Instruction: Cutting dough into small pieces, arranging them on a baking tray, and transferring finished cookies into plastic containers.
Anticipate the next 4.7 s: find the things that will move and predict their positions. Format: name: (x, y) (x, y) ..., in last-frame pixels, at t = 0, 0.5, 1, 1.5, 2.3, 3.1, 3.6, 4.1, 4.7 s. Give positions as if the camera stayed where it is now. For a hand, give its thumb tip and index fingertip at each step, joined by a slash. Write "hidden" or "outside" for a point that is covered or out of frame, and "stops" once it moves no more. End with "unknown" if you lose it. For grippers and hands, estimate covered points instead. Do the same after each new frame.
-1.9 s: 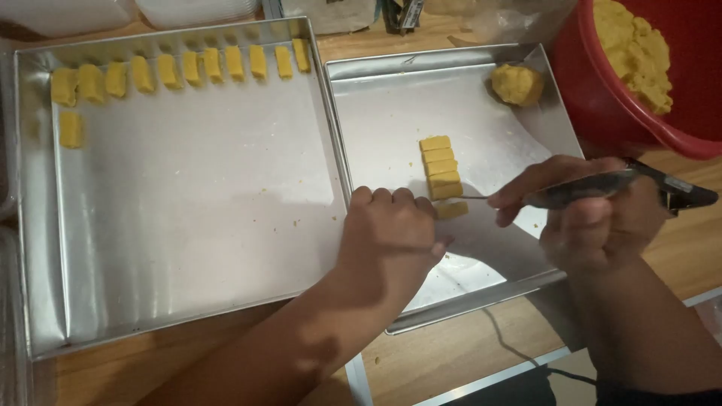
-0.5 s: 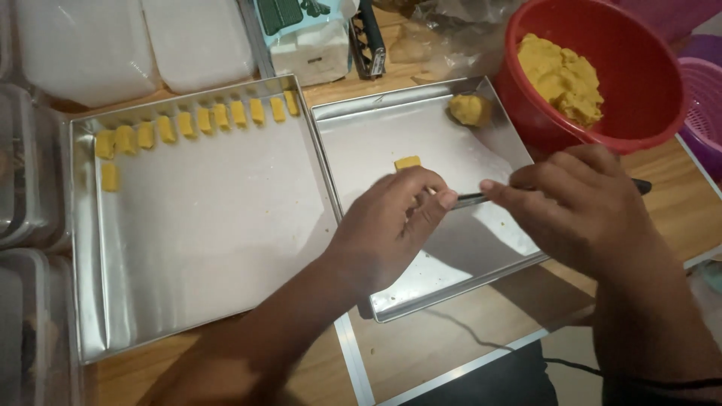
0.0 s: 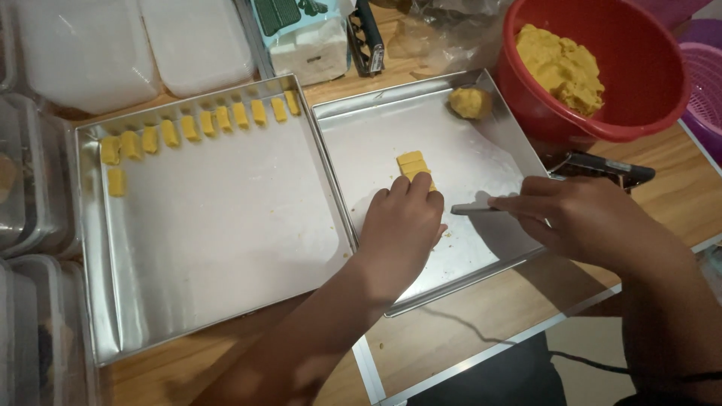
metal spoon: (530, 206) (519, 209) (509, 208) (509, 205) (509, 205) (484, 207) (506, 198) (494, 204) (488, 185)
small yellow dough piece: hidden (434, 207) (431, 208) (430, 209) (431, 208) (415, 215) (440, 202) (423, 208) (182, 82)
left hand: (440, 226)/(427, 209) (425, 219)/(425, 218) (429, 216)/(419, 222) (429, 217)/(425, 209) (429, 227)/(424, 209) (409, 226)/(399, 202) (414, 201)/(437, 191) (442, 206)/(446, 195) (233, 85)/(235, 71)
right hand: (522, 215)/(491, 205) (501, 215)/(484, 204) (491, 214)/(471, 202) (471, 220)/(443, 197) (466, 218)/(453, 206) (448, 222)/(418, 212) (468, 221)/(444, 179) (471, 220)/(476, 200) (472, 192)/(468, 184)

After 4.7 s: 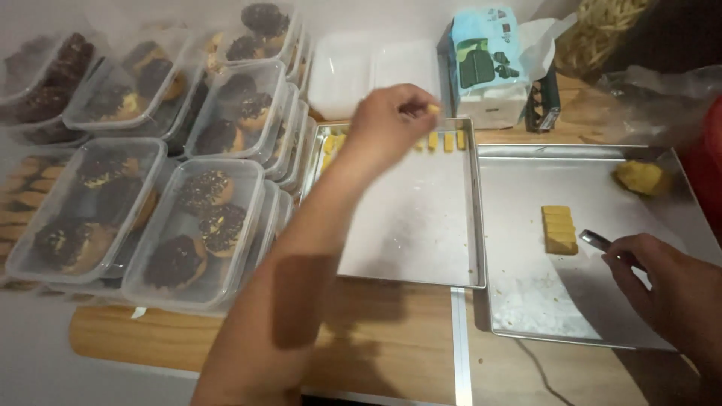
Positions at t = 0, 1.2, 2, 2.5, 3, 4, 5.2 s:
metal spoon: (637, 262) (622, 262) (627, 265) (626, 264) (655, 270) (669, 241) (660, 235)
small yellow dough piece: (430, 109) (341, 172) (346, 169) (346, 168) (340, 165) stops
left hand: (436, 118)/(439, 109) (340, 158)/(333, 158) (337, 176)/(346, 163) (339, 176)/(343, 165) (553, 222)/(542, 205) (544, 259)/(531, 245) (541, 257)/(527, 247)
right hand: (614, 263)/(612, 255) (605, 265)/(605, 265) (608, 267)/(609, 264) (606, 266)/(611, 264) (623, 266)/(622, 250) (615, 249)/(596, 238) (616, 249)/(592, 239)

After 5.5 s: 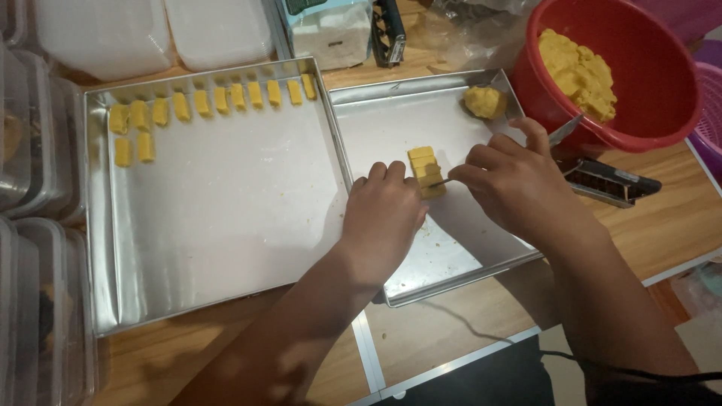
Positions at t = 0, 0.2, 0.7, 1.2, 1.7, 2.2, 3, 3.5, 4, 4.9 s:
metal spoon: (510, 157) (511, 154) (523, 143) (518, 142) (504, 137) (497, 137) (494, 149) (536, 167) (534, 186) (542, 190)
left hand: (417, 206)/(402, 198) (414, 206)/(402, 198) (413, 203)/(407, 203) (413, 201)/(407, 204) (412, 203)/(409, 204) (410, 202)/(408, 207) (393, 207)/(408, 208) (401, 209)/(418, 201) (412, 214)/(432, 218) (434, 203)/(430, 207)
right hand: (478, 181)/(458, 176) (478, 180)/(459, 177) (485, 171)/(467, 162) (495, 168)/(482, 176) (479, 163)/(477, 181) (465, 166)/(465, 177) (465, 178)/(459, 187) (491, 175)/(501, 184) (500, 195)/(492, 190) (507, 191)/(500, 185)

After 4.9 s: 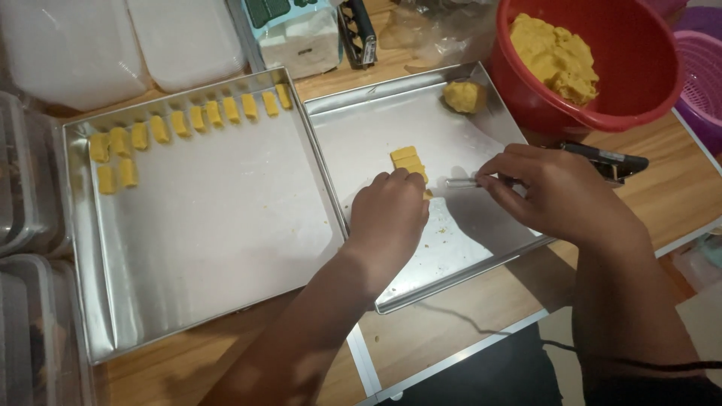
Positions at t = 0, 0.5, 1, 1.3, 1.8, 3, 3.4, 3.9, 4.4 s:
metal spoon: (519, 180) (519, 181) (503, 189) (505, 194) (509, 180) (475, 180) (475, 182) (475, 185) (482, 180)
small yellow dough piece: (423, 195) (424, 196) (423, 196) (425, 196) (430, 159) (148, 161) (148, 164) (152, 168) hidden
left hand: (418, 201)/(414, 206) (423, 208)/(415, 203) (415, 203)/(412, 209) (414, 200)/(412, 208) (428, 168)/(426, 160) (139, 163)/(131, 169) (147, 167)/(136, 176) (100, 140)/(130, 171) (113, 125)/(136, 155)
right hand: (485, 185)/(479, 179) (484, 185)/(480, 178) (476, 198)/(475, 186) (472, 202)/(470, 189) (471, 191)/(471, 175) (457, 193)/(465, 176) (471, 194)/(466, 177) (454, 196)/(464, 182) (471, 189)/(464, 162)

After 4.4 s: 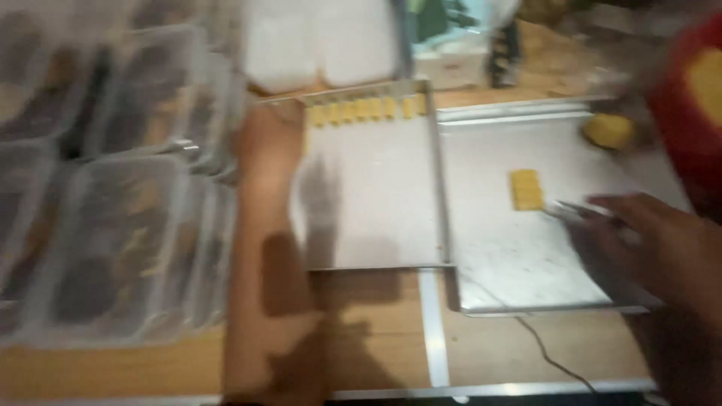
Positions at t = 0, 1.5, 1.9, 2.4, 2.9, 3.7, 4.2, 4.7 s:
metal spoon: (609, 220) (670, 124) (668, 127) (633, 137) (599, 154) (583, 158) (575, 164) (583, 160)
left hand: (296, 105)/(300, 130) (546, 177)/(555, 203) (523, 243)/(484, 244) (545, 266)/(483, 258) stops
right hand: (593, 226)/(591, 196) (617, 130)/(580, 146) (658, 133)/(613, 117) (632, 130)/(650, 109) (618, 150)/(622, 137) (603, 155)/(607, 150) (591, 159)/(601, 155) (592, 159)/(607, 156)

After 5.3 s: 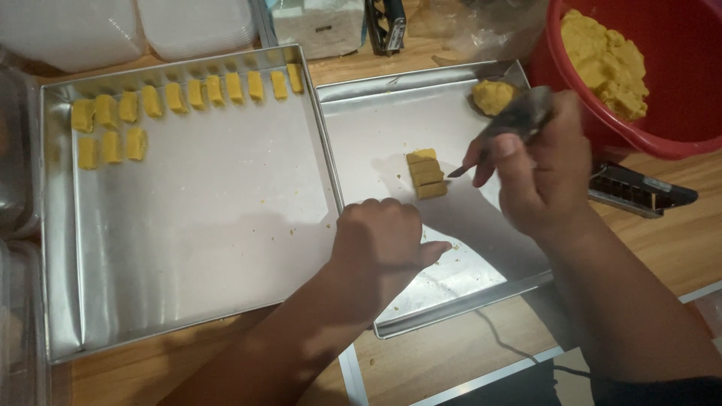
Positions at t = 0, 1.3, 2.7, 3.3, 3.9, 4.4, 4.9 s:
metal spoon: (499, 136) (477, 136) (513, 117) (483, 125) (481, 130) (486, 127) (488, 130)
right hand: (504, 133)/(510, 120) (500, 129)/(495, 117) (536, 111)/(532, 90) (511, 112)/(502, 102) (508, 117)/(497, 110) (510, 114)/(507, 108) (508, 118)/(508, 111)

